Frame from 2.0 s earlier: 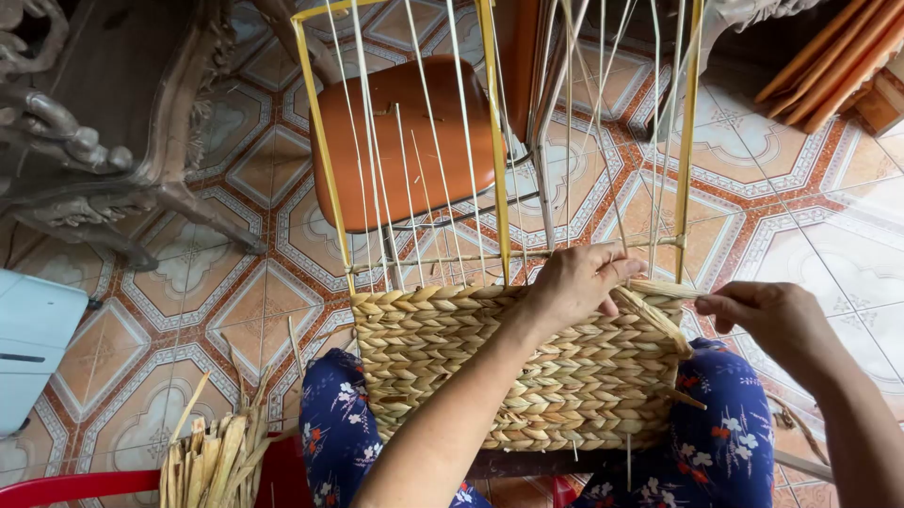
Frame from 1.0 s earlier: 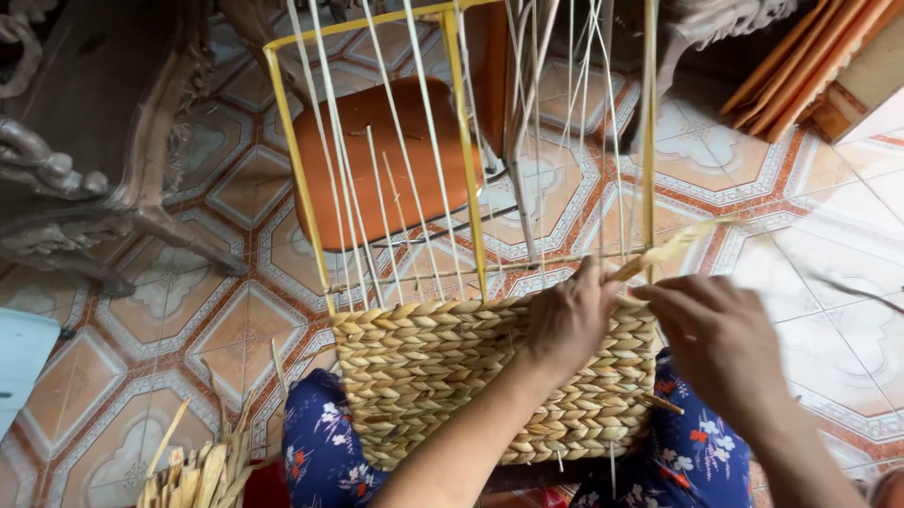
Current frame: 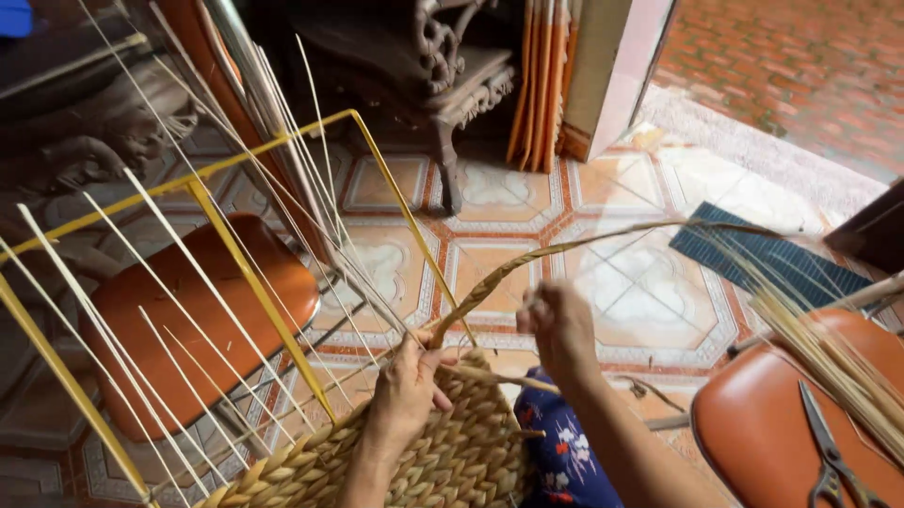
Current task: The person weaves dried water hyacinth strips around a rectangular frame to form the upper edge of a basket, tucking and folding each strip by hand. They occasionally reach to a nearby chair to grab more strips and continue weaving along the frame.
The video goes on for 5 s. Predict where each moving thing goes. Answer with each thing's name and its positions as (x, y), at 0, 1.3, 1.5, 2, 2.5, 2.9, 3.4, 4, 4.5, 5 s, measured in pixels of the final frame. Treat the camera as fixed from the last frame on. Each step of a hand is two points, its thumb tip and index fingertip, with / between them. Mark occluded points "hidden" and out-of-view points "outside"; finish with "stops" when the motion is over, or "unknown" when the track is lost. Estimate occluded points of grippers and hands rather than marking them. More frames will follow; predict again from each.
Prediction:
partly woven basket on a yellow rectangular frame: (339, 430) (352, 431) (354, 433) (358, 443) (362, 436) (357, 431) stops
long dried water hyacinth strip: (565, 247) (496, 342) (496, 342) (392, 420) (448, 322) (478, 311) (544, 289) (450, 272) (432, 297) (333, 270)
dried water hyacinth strip: (506, 380) (538, 379) (511, 367) (466, 294) (511, 361) (506, 358) (506, 355) (503, 349) (498, 358) (573, 379)
left hand: (436, 343)/(436, 346) (436, 358)/(436, 344) (477, 365)/(449, 316) (483, 363)/(470, 358) (479, 331)/(476, 338) (461, 330)/(467, 328) (458, 353)/(458, 345) (486, 328)/(484, 340) (480, 330)/(471, 324) (473, 333)/(460, 322)
right hand: (550, 284)/(540, 291) (535, 326)/(536, 315) (528, 381)/(526, 365) (473, 333)/(464, 316) (493, 320)/(476, 318) (512, 300)/(502, 295) (542, 281)/(536, 286) (517, 355)/(507, 339) (490, 318)/(487, 305) (493, 339)/(478, 317)

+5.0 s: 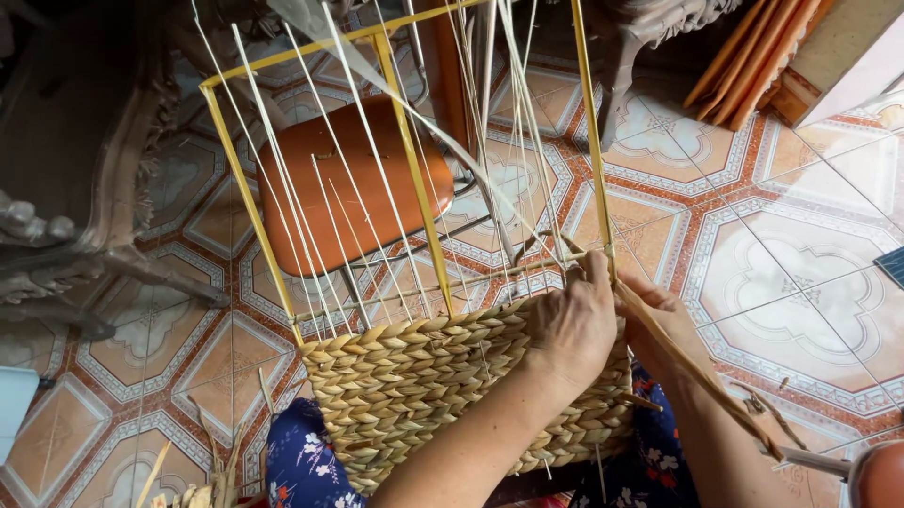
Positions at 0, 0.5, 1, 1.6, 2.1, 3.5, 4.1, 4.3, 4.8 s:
long dried water hyacinth strip: (480, 176) (595, 284) (541, 354) (582, 393) (605, 391) (552, 348) (581, 339) (459, 290) (423, 301)
dried water hyacinth strip: (699, 374) (695, 366) (715, 351) (585, 236) (667, 303) (607, 200) (549, 302) (542, 321) (559, 297)
left hand: (604, 286)/(593, 271) (614, 309)/(597, 308) (499, 405)/(520, 423) (585, 304)/(582, 291) (614, 294)/(610, 288) (549, 276)/(567, 239) (524, 326)/(504, 225) (529, 308)/(506, 257) (532, 324)/(541, 292)
right hand: (617, 301)/(607, 273) (617, 281)/(601, 272) (642, 299)/(637, 265) (612, 281)/(610, 267) (615, 279)/(611, 271) (592, 280)/(593, 263) (577, 280)/(572, 267) (580, 287)/(572, 267) (598, 271)/(594, 261)

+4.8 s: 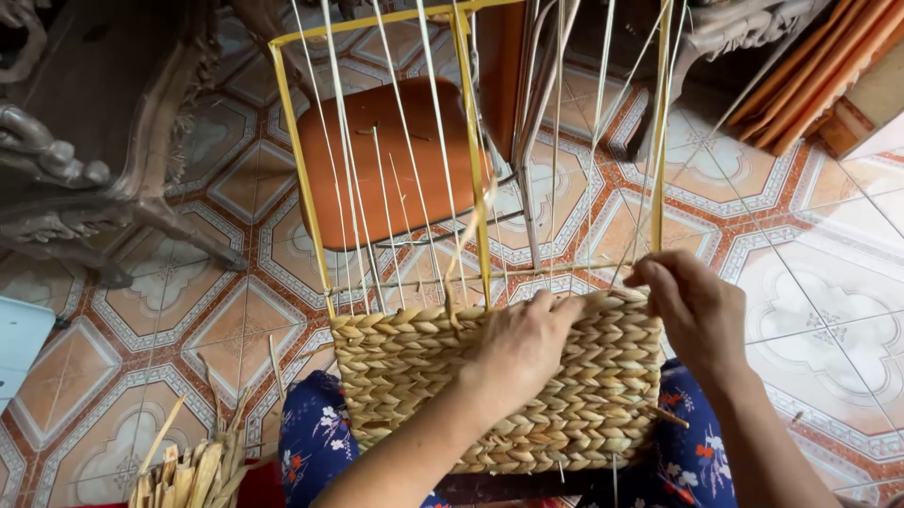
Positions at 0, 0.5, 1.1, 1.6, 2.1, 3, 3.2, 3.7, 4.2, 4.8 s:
partly woven basket on a yellow rectangular frame: (477, 325) (479, 327) (467, 321) (497, 335) (472, 324) (509, 317) (519, 318) (507, 330) (502, 344) (511, 323)
long dried water hyacinth strip: (455, 289) (417, 279) (432, 304) (421, 275) (493, 228) (427, 285) (408, 302) (389, 365) (568, 260) (524, 340)
dried water hyacinth strip: (593, 299) (585, 256) (565, 328) (528, 308) (565, 290) (536, 319) (541, 314) (537, 289) (525, 313) (491, 442)
left hand: (561, 323)/(574, 292) (585, 286)/(573, 297) (542, 298)/(534, 296) (487, 328)/(493, 320) (547, 288)/(554, 275) (512, 303)/(498, 282) (522, 310)/(507, 293) (535, 289)/(523, 278) (559, 289)/(562, 280) (508, 304)/(491, 301)
right hand: (635, 277)/(630, 268) (606, 286)/(609, 278) (591, 284)/(590, 277) (579, 310)/(567, 281) (582, 285)/(587, 272) (577, 286)/(573, 274) (578, 272)/(581, 268) (564, 295)/(560, 275) (573, 280)/(572, 271) (560, 286)/(563, 279)

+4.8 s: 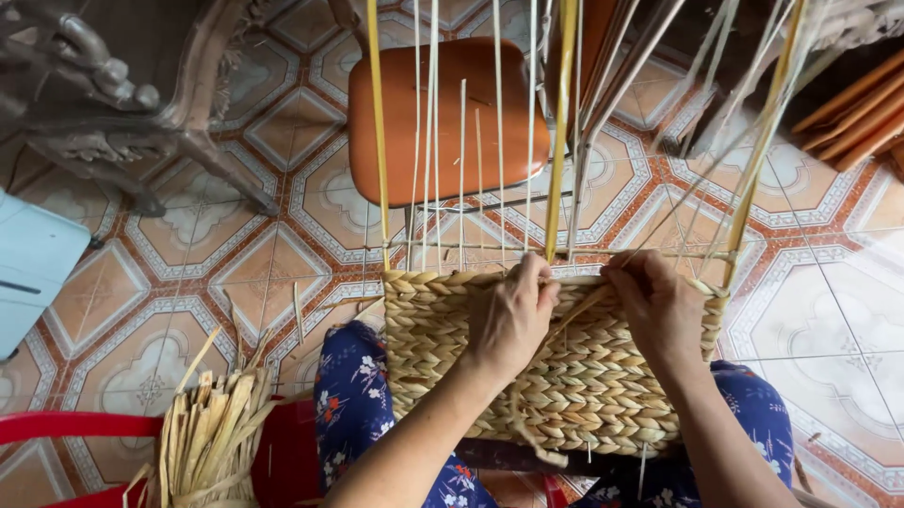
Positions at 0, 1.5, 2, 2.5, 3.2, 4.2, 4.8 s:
partly woven basket on a yellow rectangular frame: (554, 303) (516, 295) (498, 308) (471, 328) (518, 294) stops
long dried water hyacinth strip: (565, 322) (533, 369) (498, 384) (442, 408) (477, 349) stops
flat pale dried water hyacinth strip: hidden hidden (145, 457) (120, 392) (571, 340) (564, 371) (445, 303)
left hand: (555, 284)/(538, 279) (260, 476)/(268, 470) (139, 478)/(150, 480) (120, 390)/(165, 376) (457, 392)/(471, 373) (318, 337)/(330, 331) (378, 202)/(404, 207)
right hand: (613, 272)/(616, 266) (618, 438)/(614, 429) unknown

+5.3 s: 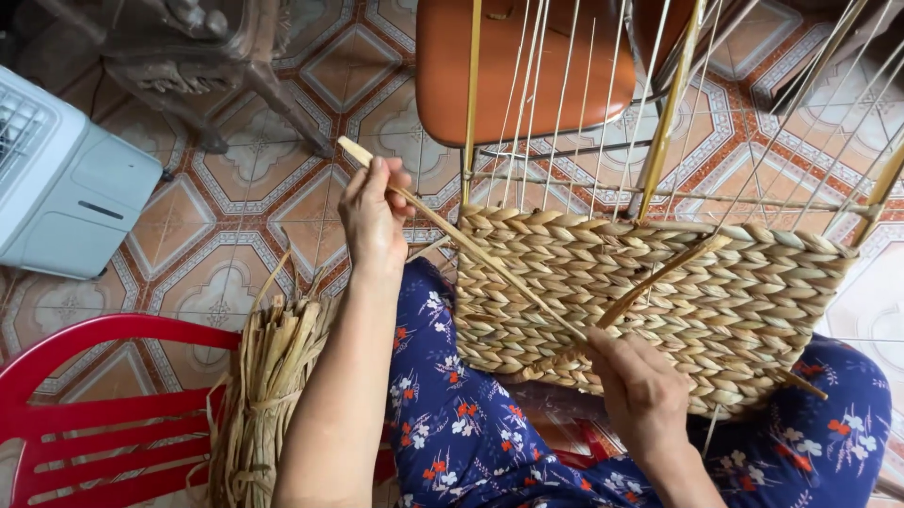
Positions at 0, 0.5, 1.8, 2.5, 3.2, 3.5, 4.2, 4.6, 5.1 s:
partly woven basket on a yellow rectangular frame: (636, 243) (636, 243) (639, 268) (642, 260) (636, 261) (633, 262) (627, 262) (630, 269) (628, 276)
long dried water hyacinth strip: (636, 292) (636, 292) (653, 322) (670, 305) (720, 248) (721, 243) (650, 190) (685, 176) (673, 38)
flat pale dried water hyacinth strip: (480, 254) (489, 239) (516, 287) (514, 285) (512, 291) (505, 302) (484, 316) (444, 331) (465, 328)
left hand: (376, 160)/(395, 164) (361, 159)/(381, 159) (710, 250)/(708, 236) (705, 238)/(704, 234) (702, 251)/(690, 249) (672, 287)/(677, 250) (707, 277)/(682, 264) (691, 212)/(698, 215) (648, 199)/(628, 119)
right hand: (592, 350)/(593, 332) (637, 328)/(636, 312) (730, 241)/(741, 228) (728, 245)/(742, 230) (726, 267)/(733, 257) (718, 233)/(721, 228) (690, 243)/(698, 230) (703, 244)/(713, 232) (680, 236)/(672, 220)

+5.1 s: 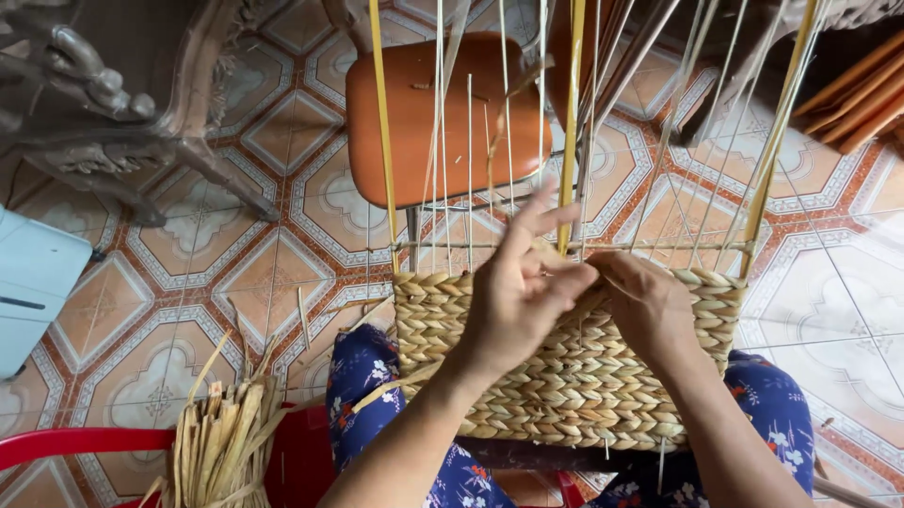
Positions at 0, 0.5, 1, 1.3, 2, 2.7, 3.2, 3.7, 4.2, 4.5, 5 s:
partly woven basket on a yellow rectangular frame: (565, 310) (563, 297) (561, 291) (571, 296) (560, 299) (558, 306) (562, 305) (559, 304) (566, 300) stops
long dried water hyacinth strip: (501, 155) (457, 318) (421, 329) (481, 258) (504, 198) (544, 295) (539, 296) (497, 311) (534, 394) stops
flat pale dried water hyacinth strip: (417, 375) (428, 368) (395, 362) (417, 315) (609, 313) (600, 234) (441, 297) (490, 284) (523, 246) (526, 252) (525, 255)
left hand: (556, 250)/(535, 174) (578, 302)/(575, 267) (559, 254)/(553, 249) (569, 264)/(570, 227) (537, 212)/(569, 217) (527, 257)/(526, 264) (565, 326)/(530, 287) (495, 278)/(493, 275) (554, 298)/(547, 298) (554, 263)/(552, 255) (553, 256)/(550, 261)
right hand: (608, 268)/(599, 253) (618, 261)/(623, 250) (586, 275)/(589, 256) (595, 266)/(603, 251) (599, 256)/(611, 248) (582, 272)/(580, 259) (607, 256)/(605, 249) (565, 280)/(564, 267) (577, 270)/(581, 253) (582, 283)/(576, 253) (593, 290)/(584, 265)

